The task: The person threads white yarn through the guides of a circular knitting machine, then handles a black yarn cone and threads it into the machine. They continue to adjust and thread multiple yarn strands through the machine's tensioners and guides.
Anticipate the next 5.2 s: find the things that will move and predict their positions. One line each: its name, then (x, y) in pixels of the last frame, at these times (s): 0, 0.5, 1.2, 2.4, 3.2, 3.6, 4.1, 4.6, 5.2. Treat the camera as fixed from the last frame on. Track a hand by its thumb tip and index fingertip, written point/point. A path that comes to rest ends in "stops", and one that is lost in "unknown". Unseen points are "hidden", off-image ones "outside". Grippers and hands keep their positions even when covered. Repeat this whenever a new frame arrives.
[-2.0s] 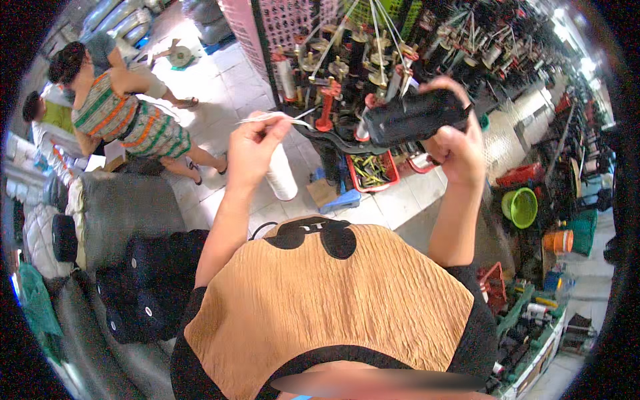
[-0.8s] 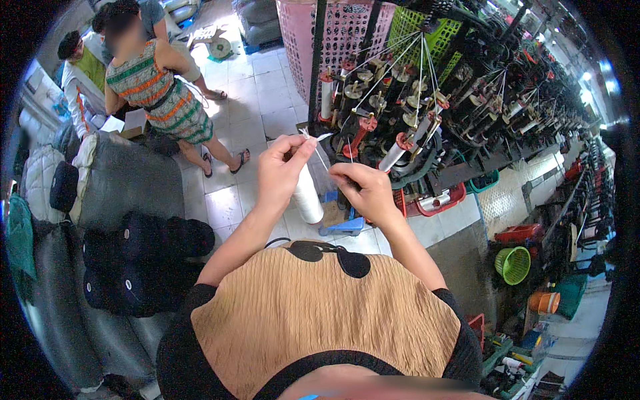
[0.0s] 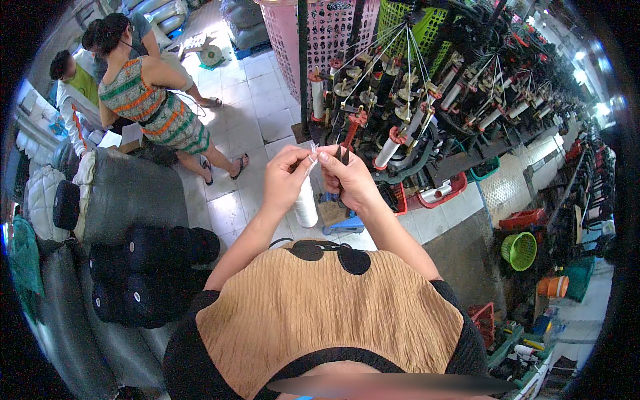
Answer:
full white yarn bobbin: (304, 203) (257, 156) (267, 208) (317, 196) (300, 190) (307, 193) (281, 198) (310, 118) (375, 156)
empty red bobbin: (352, 130) (352, 130) (352, 130) (352, 130) (352, 130) (352, 130) (352, 130) (352, 130) (358, 109)
left hand: (314, 157)/(313, 156) (218, 115)/(224, 109) (324, 165)/(327, 152) (314, 139)/(317, 132) (316, 146)/(310, 141) (316, 146)/(315, 143) (305, 157)/(304, 155) (269, 78)/(283, 82) (370, 92)/(355, 77)
right hand: (326, 153)/(320, 156) (349, 154)/(347, 144) (335, 164)/(334, 166) (331, 130)/(331, 127) (332, 148)/(337, 148) (325, 143)/(325, 146) (371, 117)/(369, 116) (352, 139)/(337, 144) (387, 156)/(382, 159)

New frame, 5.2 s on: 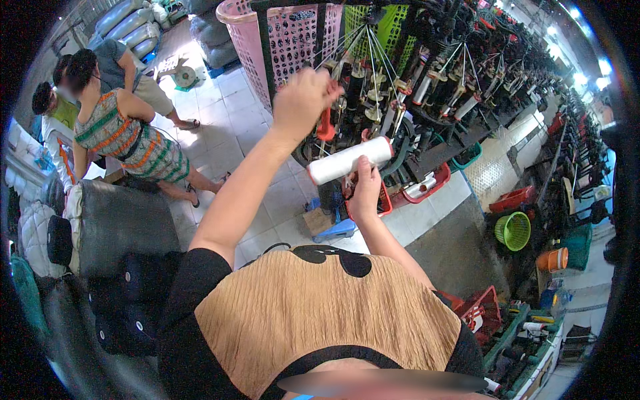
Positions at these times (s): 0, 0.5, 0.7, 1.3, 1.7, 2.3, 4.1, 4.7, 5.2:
full white yarn bobbin: (350, 160) (332, 117) (323, 140) (323, 140) (326, 143) (303, 147) (303, 147) hidden hidden
empty red bobbin: (326, 116) (335, 201) (314, 165) (338, 99) (440, 153) (413, 178) hidden hidden hidden
small black thread snips: hidden hidden hidden hidden hidden hidden hidden (453, 358) (378, 335)
left hand: (337, 98)/(321, 84) (338, 164)/(334, 148) (319, 145)/(310, 127) (291, 93)/(302, 87) (329, 149)/(323, 128) (286, 176)/(279, 167) (365, 301)/(367, 289) (369, 333)/(367, 321) (309, 368)/(310, 362)
right hand: (363, 158)/(358, 161) (335, 119)/(353, 113) (312, 169)/(317, 158) (321, 106)/(325, 102) (421, 143)/(422, 136) (406, 173)/(402, 179) unknown

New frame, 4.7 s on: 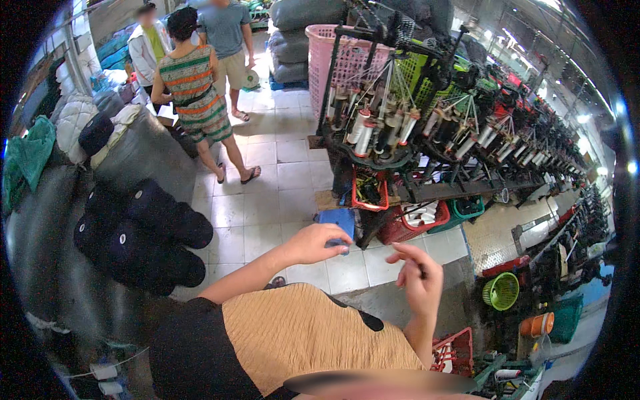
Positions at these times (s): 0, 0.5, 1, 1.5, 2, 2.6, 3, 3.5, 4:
black phone: (369, 189) (369, 189) (369, 189) (369, 189) (369, 189) (371, 197) (368, 203) (342, 228) (409, 319)
small black thread snips: (422, 270) (356, 225) (343, 182) (368, 176) hidden hidden hidden hidden hidden
left hand: (345, 253)/(347, 246) (297, 205)/(300, 199) (213, 137)/(220, 130) (271, 158)/(274, 156) (305, 182)/(309, 177) (269, 183)/(270, 178) (274, 184)/(274, 181) (341, 214)/(351, 205) (390, 288)/(416, 282)
right hand: (409, 262)/(401, 250) (342, 220)/(332, 212) (328, 176)/(321, 170) (354, 171)/(348, 168) (380, 195)/(380, 194) (375, 201)/(381, 198) (369, 204)/(370, 206) (351, 231)/(343, 228) (401, 341)/(395, 333)

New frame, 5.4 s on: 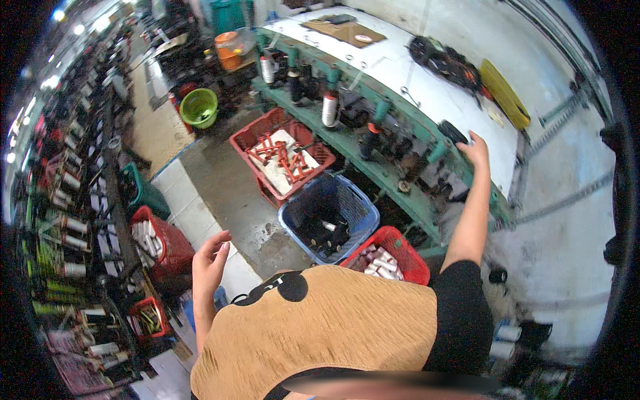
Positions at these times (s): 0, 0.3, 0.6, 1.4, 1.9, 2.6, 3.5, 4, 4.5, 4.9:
left hand: (227, 245)/(228, 235) (234, 246)/(232, 235) (223, 252)/(221, 241) (182, 204)/(185, 197) (144, 127)/(147, 128) (66, 136)/(69, 140) (57, 118)/(59, 120) (92, 166)/(94, 171) (146, 201)/(152, 207) (166, 237)/(171, 244)
right hand: (459, 141)/(470, 131) (444, 121)/(446, 111) (323, 162)/(318, 155) (281, 196)/(282, 195) (226, 111)/(230, 117) (89, 87)/(92, 90) (56, 102)/(56, 102) (38, 150)/(37, 152) (43, 118)/(41, 123) (100, 136)/(103, 138)

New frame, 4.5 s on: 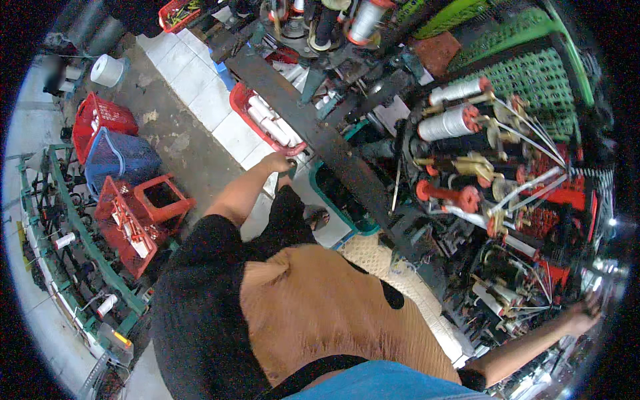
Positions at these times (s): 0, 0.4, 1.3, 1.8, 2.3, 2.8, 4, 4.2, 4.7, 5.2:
small black thread snips: hidden hidden (420, 221) (458, 248) (447, 270) hidden (430, 277) (415, 275) hidden hidden
full white yarn bobbin: hidden hidden (378, 157) (399, 233) (381, 271) (358, 251) (351, 260) (346, 273) (352, 251) (359, 221)
left hand: (292, 168)/(286, 163) (278, 127)/(273, 122) (381, 187)/(385, 145) (411, 250)/(424, 190) (393, 281)/(414, 227) (368, 245)/(405, 191) (376, 220)/(385, 215) (380, 237)/(380, 235) (398, 217)/(396, 209) (407, 190)/(407, 177)
right hand: (590, 311)/(595, 296) (414, 287)/(409, 282) (398, 223)/(423, 186) (452, 239)/(438, 225) (471, 252)/(462, 246) (501, 275)/(497, 267) (403, 276)/(404, 270) (384, 274)/(396, 268) (431, 208)/(431, 206) (382, 210)/(385, 203)

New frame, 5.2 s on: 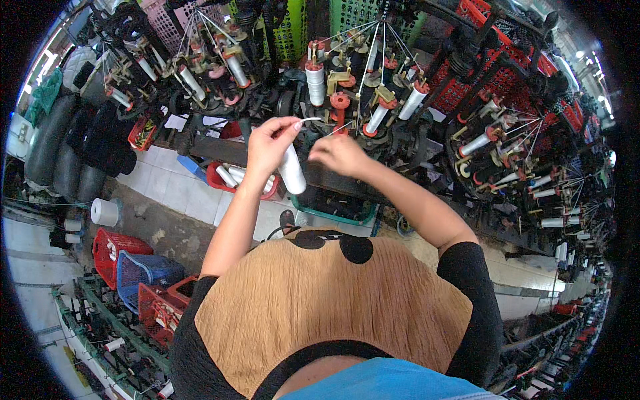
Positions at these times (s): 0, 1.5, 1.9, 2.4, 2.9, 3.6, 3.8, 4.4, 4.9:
small black thread snips: hidden hidden (331, 132) (350, 135) hidden hidden hidden hidden hidden
full white yarn bobbin: (291, 169) (326, 180) (314, 176) (316, 182) (302, 198) (306, 153) (321, 150) (383, 136) (352, 81)
empty red bobbin: (340, 112) (340, 112) (340, 112) (340, 112) (340, 112) (340, 112) (340, 112) (347, 118) (298, 133)
left hand: (299, 127)/(298, 124) (324, 131)/(321, 129) (317, 134)/(315, 129) (322, 138)/(322, 137) (307, 150)/(307, 146) (294, 154)/(307, 137) (300, 144)/(330, 143) (372, 104)/(366, 84) (341, 104)/(343, 86)
right hand: (312, 160)/(315, 157) (336, 153)/(335, 146) (334, 135)/(330, 143) (330, 134)/(329, 136) (365, 119)/(362, 120) (328, 137)/(322, 133) (342, 128)/(333, 118) (398, 139)/(391, 129) (350, 90)/(368, 74)

